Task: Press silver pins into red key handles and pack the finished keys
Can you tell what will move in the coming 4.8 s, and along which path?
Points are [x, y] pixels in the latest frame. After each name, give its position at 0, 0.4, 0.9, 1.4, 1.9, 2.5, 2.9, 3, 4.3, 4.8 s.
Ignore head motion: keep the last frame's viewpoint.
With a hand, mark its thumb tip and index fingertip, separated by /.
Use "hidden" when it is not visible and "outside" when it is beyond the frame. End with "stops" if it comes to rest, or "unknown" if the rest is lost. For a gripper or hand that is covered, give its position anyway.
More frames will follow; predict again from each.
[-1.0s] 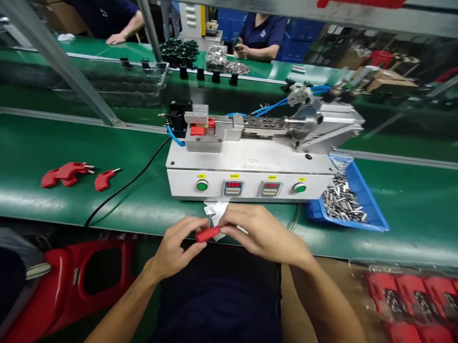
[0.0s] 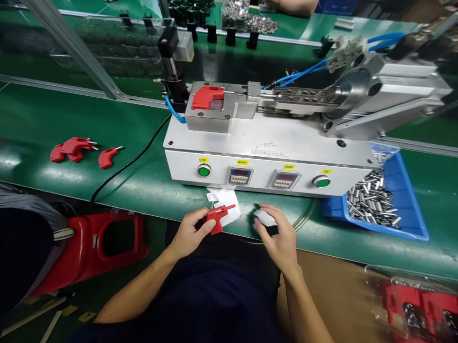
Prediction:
red plastic key handle: [217, 218] [217, 224] stops
white glue bottle with blue label: [266, 218] [274, 225] [283, 233] [282, 232] [283, 232] [282, 232] stops
left hand: [215, 217]/[216, 223] [216, 221]/[220, 226] [217, 222]/[221, 227] [223, 227]/[226, 225] [223, 227]/[225, 227] [222, 225]/[225, 224] [222, 224]/[224, 225] [222, 224]/[224, 225] [219, 222]/[221, 223] [219, 226]/[220, 227]
right hand: [257, 217]/[257, 211] [265, 226]/[266, 216] [275, 231]/[269, 224] [273, 228]/[270, 222] [274, 226]/[270, 222] [273, 226]/[268, 222] [272, 226]/[268, 222] [272, 225]/[268, 223] [272, 226]/[267, 222] [269, 228]/[265, 223]

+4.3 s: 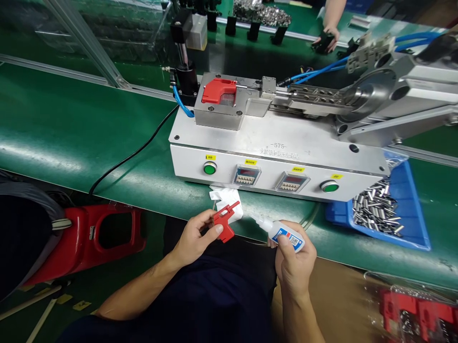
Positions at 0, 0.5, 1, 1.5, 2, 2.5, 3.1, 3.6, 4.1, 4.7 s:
white glue bottle with blue label: [285, 235] [282, 236] [282, 234] [282, 234] [281, 234] [280, 235] [280, 234] [283, 231] [267, 223] [268, 223]
left hand: [223, 223]/[225, 224] [223, 227]/[223, 229] [225, 231]/[227, 231] [227, 234]/[227, 233] [226, 232]/[227, 232] [225, 232]/[227, 232] [226, 232]/[226, 231] [224, 229]/[225, 230] [218, 221]/[219, 220] [218, 223]/[222, 219]
right hand: [278, 231]/[272, 226] [276, 233]/[270, 226] [274, 229]/[268, 223] [273, 228]/[269, 224] [274, 228]/[269, 224] [273, 230]/[269, 225] [271, 230]/[268, 225] [276, 228]/[272, 222] [264, 228]/[268, 218] [363, 199]/[362, 197]

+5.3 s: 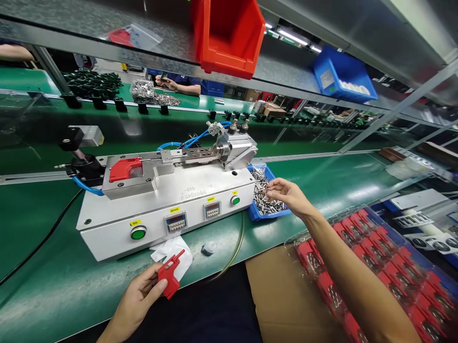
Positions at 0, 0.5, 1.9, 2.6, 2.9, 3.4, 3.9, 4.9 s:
red plastic key handle: [169, 275] [171, 272] [175, 265] [176, 263] [176, 267] [170, 264] [158, 260] [130, 156]
red plastic key handle: [124, 169] [124, 169] [118, 159] [117, 126] [183, 170] [194, 181] stops
silver metal pin: [268, 189] [253, 186] hidden hidden hidden hidden hidden hidden
left hand: [167, 276]/[172, 271] [169, 272]/[175, 268] [168, 270]/[173, 269] [168, 270]/[172, 270] [171, 272]/[176, 270] [167, 265]/[173, 263] [158, 256]/[161, 259] [138, 260]/[145, 267]
right hand: [263, 189]/[265, 188] [254, 190]/[255, 185] [135, 154]/[128, 155] [127, 133]/[126, 134] [187, 164]/[186, 167] [201, 175]/[199, 177] [168, 248]/[157, 249] [132, 151]/[129, 150]

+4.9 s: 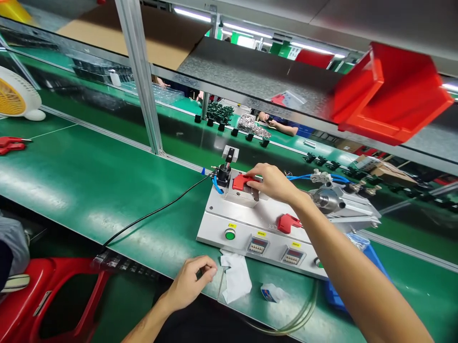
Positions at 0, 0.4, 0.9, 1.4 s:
right hand: [247, 179]/[243, 177] [238, 181]/[234, 183] [281, 186]/[274, 187] [319, 266]/[317, 254]

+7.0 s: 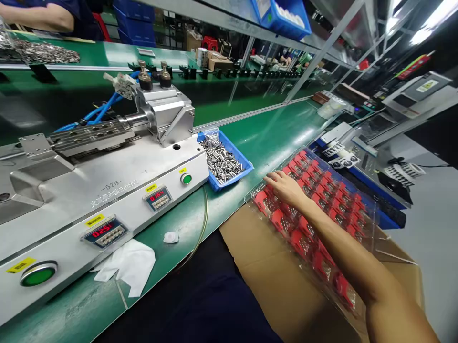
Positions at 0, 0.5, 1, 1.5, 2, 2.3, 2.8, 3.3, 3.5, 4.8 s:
red plastic key handle: hidden [284, 168] [170, 285] [95, 308] [126, 279] [123, 282] [125, 281] [127, 280] stops
white glue bottle with blue label: [171, 237] [171, 237] [171, 237] [171, 237] [173, 224] [177, 215] [182, 216] stops
right hand: [276, 184]/[262, 179] [282, 166]/[276, 163] [166, 299]/[161, 290] [170, 234]/[166, 204] [164, 233]/[167, 223] [170, 216]/[171, 217] stops

